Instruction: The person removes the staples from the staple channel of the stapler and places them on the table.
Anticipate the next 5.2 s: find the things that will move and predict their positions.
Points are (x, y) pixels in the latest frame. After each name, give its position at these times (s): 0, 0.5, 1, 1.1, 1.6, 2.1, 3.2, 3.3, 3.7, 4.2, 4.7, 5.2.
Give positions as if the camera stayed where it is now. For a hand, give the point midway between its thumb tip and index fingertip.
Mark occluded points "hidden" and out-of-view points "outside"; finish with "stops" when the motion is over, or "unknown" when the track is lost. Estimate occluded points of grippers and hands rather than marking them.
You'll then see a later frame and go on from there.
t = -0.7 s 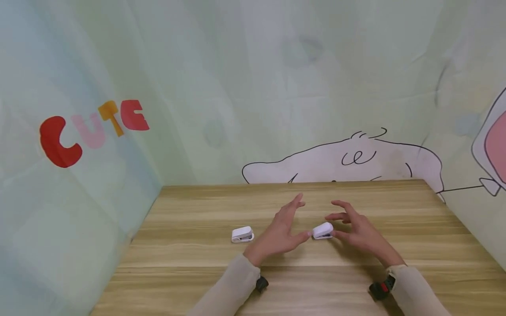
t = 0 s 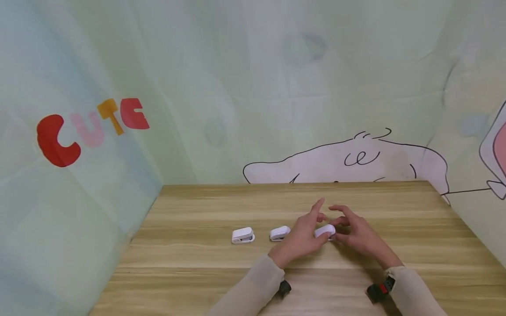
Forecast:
small white stapler: (325, 232) (327, 231) (327, 231) (326, 231) (325, 230) (324, 230) (322, 233) (321, 233) (318, 233) stops
left hand: (316, 214) (322, 215) (323, 215) (322, 215) (322, 214) (318, 212) (311, 212) (310, 212) (302, 212) (298, 214) stops
right hand: (319, 220) (320, 221) (320, 222) (319, 223) (319, 223) (319, 223) (320, 224) (319, 224) (319, 227) (318, 233) stops

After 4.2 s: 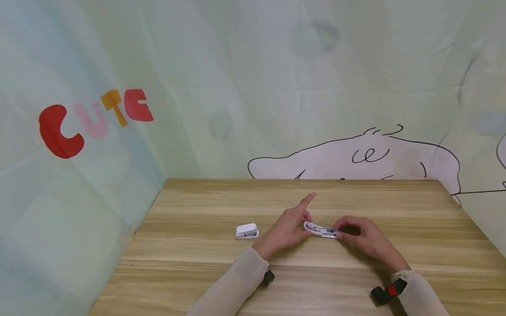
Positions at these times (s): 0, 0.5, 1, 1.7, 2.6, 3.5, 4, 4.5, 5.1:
short strip of silver staples: hidden hidden hidden (333, 231) (343, 228) hidden hidden hidden hidden
right hand: (323, 231) (322, 232) (321, 233) (323, 230) (329, 228) (334, 233) (329, 231) (331, 229) (322, 222)

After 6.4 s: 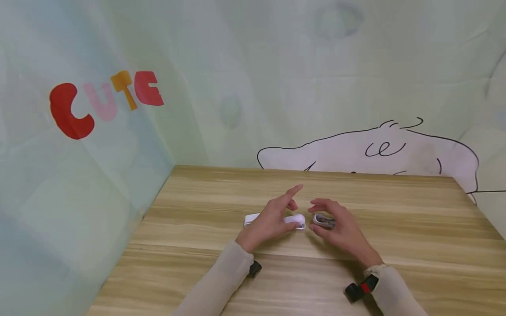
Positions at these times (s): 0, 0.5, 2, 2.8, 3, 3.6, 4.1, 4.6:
left hand: (292, 204) (293, 204) (292, 204) (287, 201) (286, 201) (283, 201) (277, 201) (271, 207)
right hand: (300, 214) (297, 213) (294, 217) (294, 217) (294, 217) (294, 217) (293, 219) (292, 221)

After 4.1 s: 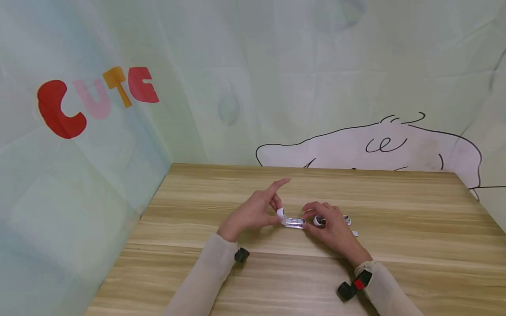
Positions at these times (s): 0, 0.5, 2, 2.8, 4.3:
short strip of silver staples: hidden hidden (302, 223) (304, 219) (302, 234)
right hand: (293, 217) (291, 220) (288, 227) (295, 215) (299, 213)

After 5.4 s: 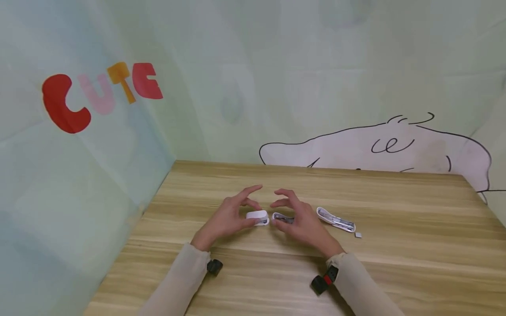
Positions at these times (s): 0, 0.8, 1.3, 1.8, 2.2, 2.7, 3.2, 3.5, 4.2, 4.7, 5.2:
small white stapler: (258, 218) (257, 218) (257, 217) (255, 215) (254, 217) (250, 216) stops
left hand: (251, 203) (252, 204) (252, 202) (246, 198) (242, 198) (235, 198) (231, 201) stops
right hand: (264, 207) (256, 207) (258, 207) (257, 209) (258, 209) (256, 210) (254, 214) (251, 219) (252, 218) (253, 214) (246, 222)

